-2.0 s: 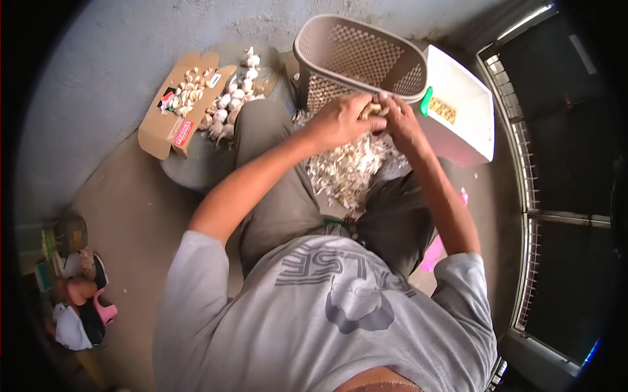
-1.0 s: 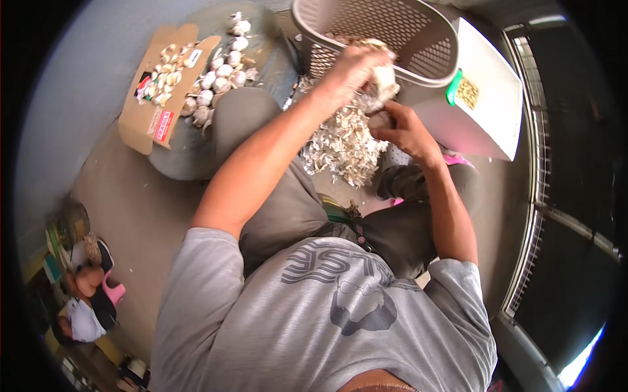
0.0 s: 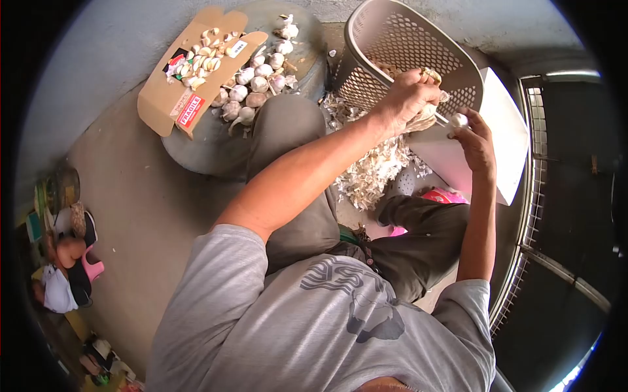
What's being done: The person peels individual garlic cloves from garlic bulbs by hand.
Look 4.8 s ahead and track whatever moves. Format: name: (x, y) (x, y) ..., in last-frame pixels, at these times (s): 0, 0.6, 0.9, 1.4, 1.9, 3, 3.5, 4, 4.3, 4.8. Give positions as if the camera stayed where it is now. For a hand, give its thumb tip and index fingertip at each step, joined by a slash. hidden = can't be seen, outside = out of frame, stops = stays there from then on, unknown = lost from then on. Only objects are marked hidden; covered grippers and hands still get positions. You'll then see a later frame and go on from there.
white garlic bulb with dry stalk: (424, 110) (422, 91) (420, 77) (431, 112) (429, 113) (422, 106) (407, 92) (409, 83) (424, 97) (397, 79)
whole papery garlic bulb: (457, 122) (302, 66) stops
left hand: (438, 94)/(436, 97) (433, 71)/(430, 72) (426, 57)/(422, 68) (438, 99)/(440, 99) (435, 93)/(437, 100) (437, 91)/(427, 99) (414, 74)/(410, 82) (427, 70)/(419, 78) (445, 97)/(431, 103) (408, 58)/(404, 68)
right hand: (458, 129)/(458, 110) (298, 67)/(301, 53) (320, 74)/(325, 56) (426, 115)/(429, 110) (440, 116)/(438, 111) (420, 107)/(414, 109) (416, 118)/(413, 133) (412, 149)/(410, 146) (427, 103)/(412, 116) (397, 134)/(404, 139)

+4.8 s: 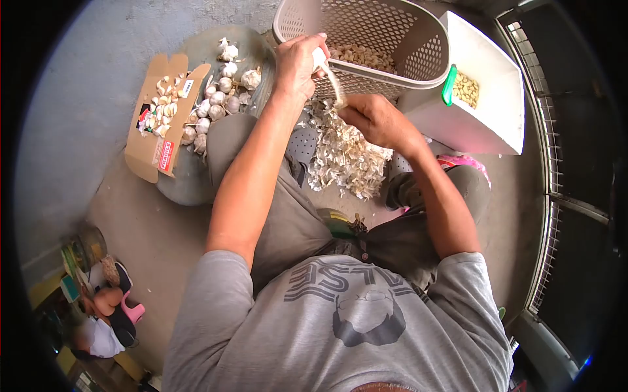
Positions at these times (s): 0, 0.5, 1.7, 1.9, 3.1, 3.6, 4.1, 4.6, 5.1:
white garlic bulb with dry stalk: (318, 59) (352, 70) (350, 63) (356, 74) (355, 69) (361, 81) (367, 75) (349, 63) (364, 76)
left hand: (322, 32)/(323, 44) (365, 47)/(363, 64) (346, 41)/(357, 44) (351, 36)/(366, 51) (348, 52)/(358, 52) (361, 64)/(364, 52) (367, 54)/(368, 65) (342, 40)/(354, 48) (369, 45)/(368, 61)
right hand: (340, 115)/(353, 117) (359, 71)/(355, 83) (374, 73)/(379, 59) (367, 71)/(369, 68) (369, 87)/(376, 84) (375, 75)/(380, 75) (383, 60)/(380, 70) (393, 69)/(392, 78) (374, 66)/(378, 69)

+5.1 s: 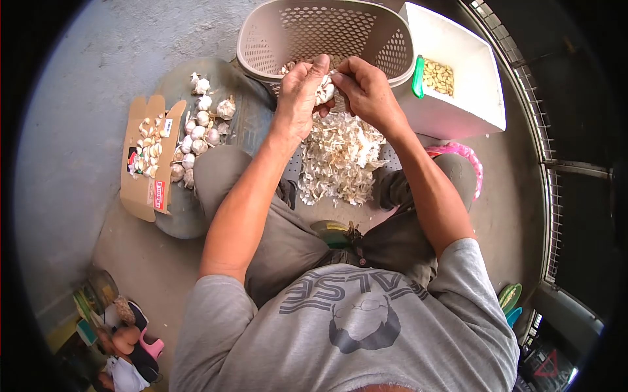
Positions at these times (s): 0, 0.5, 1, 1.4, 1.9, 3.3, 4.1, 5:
white garlic bulb with dry stalk: (325, 89) (327, 84) (315, 91) (320, 81) (317, 95) (317, 99) (314, 96) (319, 101)
left hand: (322, 58)/(326, 73) (323, 59)/(325, 77) (307, 58)/(315, 68) (341, 70)/(338, 82) (326, 75)/(329, 84) (323, 73)/(330, 76) (312, 62)/(320, 72) (319, 69)/(327, 77)
right hand: (334, 77)/(338, 79) (319, 84)/(327, 85) (332, 86)/(324, 79) (347, 65)/(335, 69) (343, 71)/(341, 77) (329, 81)/(330, 75) (332, 81)/(333, 78) (327, 77)/(329, 72)

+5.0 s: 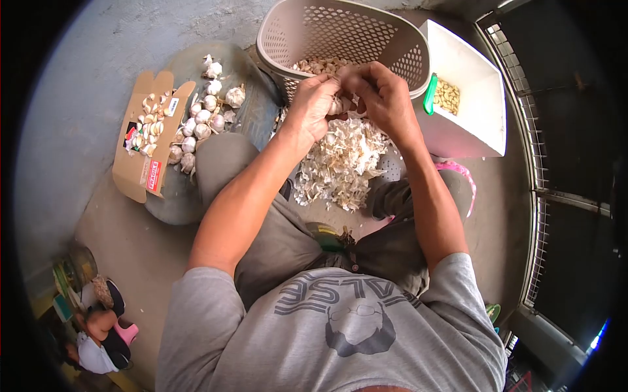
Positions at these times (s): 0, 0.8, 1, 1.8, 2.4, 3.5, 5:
white garlic bulb with dry stalk: (339, 103) (339, 89) (338, 88) (341, 90) (354, 97) (330, 94) (335, 94)
left hand: (345, 71)/(350, 80) (345, 64)/(351, 73) (345, 63)/(351, 72) (346, 71)/(351, 75) (353, 81)/(355, 85) (333, 73)/(338, 75) (330, 65)/(339, 84)
right hand: (352, 81)/(354, 76) (360, 73)/(363, 77) (362, 73)/(366, 76) (358, 75)/(355, 75) (359, 87)/(361, 85) (342, 101)/(345, 85) (338, 84)/(347, 83)

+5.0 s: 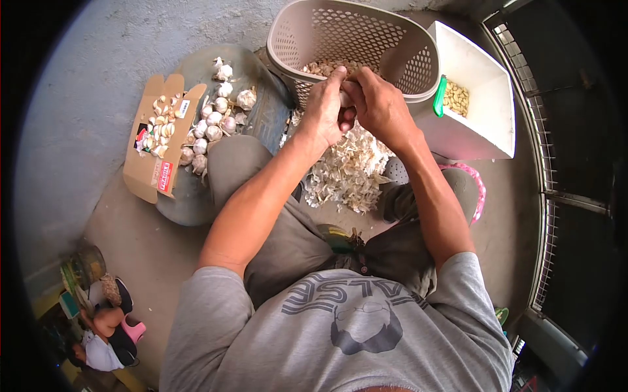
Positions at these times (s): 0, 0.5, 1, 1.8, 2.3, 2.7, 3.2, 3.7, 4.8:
white garlic bulb with dry stalk: (346, 97) (345, 94) (337, 89) (332, 83) (336, 83) (336, 81) (345, 86) (352, 89) (336, 77)
left hand: (341, 68)/(350, 87) (331, 66)/(342, 84) (327, 67)/(339, 72) (325, 67)/(336, 75) (327, 60)/(335, 72) (329, 59)/(335, 71) (340, 63)/(343, 74) (355, 70)/(356, 82) (331, 53)/(343, 67)
right hand: (349, 88)/(358, 86) (348, 76)/(356, 83) (341, 71)/(350, 78) (339, 72)/(344, 78) (351, 87)/(350, 81) (355, 81)/(352, 75) (370, 72)/(362, 67) (366, 85)/(360, 70) (337, 73)/(347, 83)

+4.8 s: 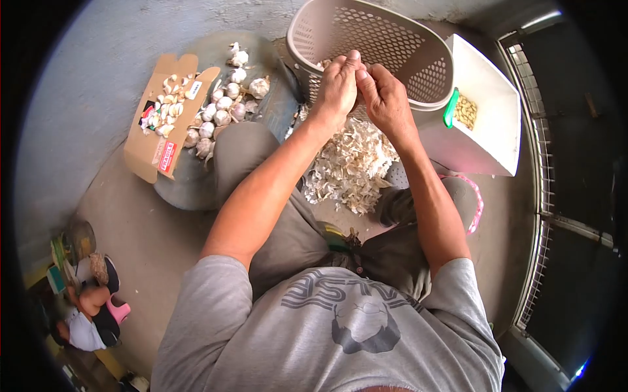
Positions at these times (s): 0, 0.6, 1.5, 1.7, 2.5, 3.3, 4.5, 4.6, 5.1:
white garlic bulb with dry stalk: (356, 76) (370, 75) (382, 84) (380, 81) (381, 86) (370, 94) (363, 83) (365, 82) (373, 82)
left hand: (355, 52)/(364, 67) (375, 63)/(375, 75) (386, 76)/(384, 84) (385, 75)/(382, 80) (384, 88)/(382, 85) (380, 73)/(382, 80) (376, 77)/(377, 80) stops
right hand: (359, 72)/(366, 83) (373, 82)/(373, 73) (394, 79)/(391, 76) (387, 84)/(383, 77) (388, 76)/(386, 85) (389, 73)/(388, 76) (384, 75)/(383, 76) (386, 76)/(385, 77) (379, 85)/(381, 83)

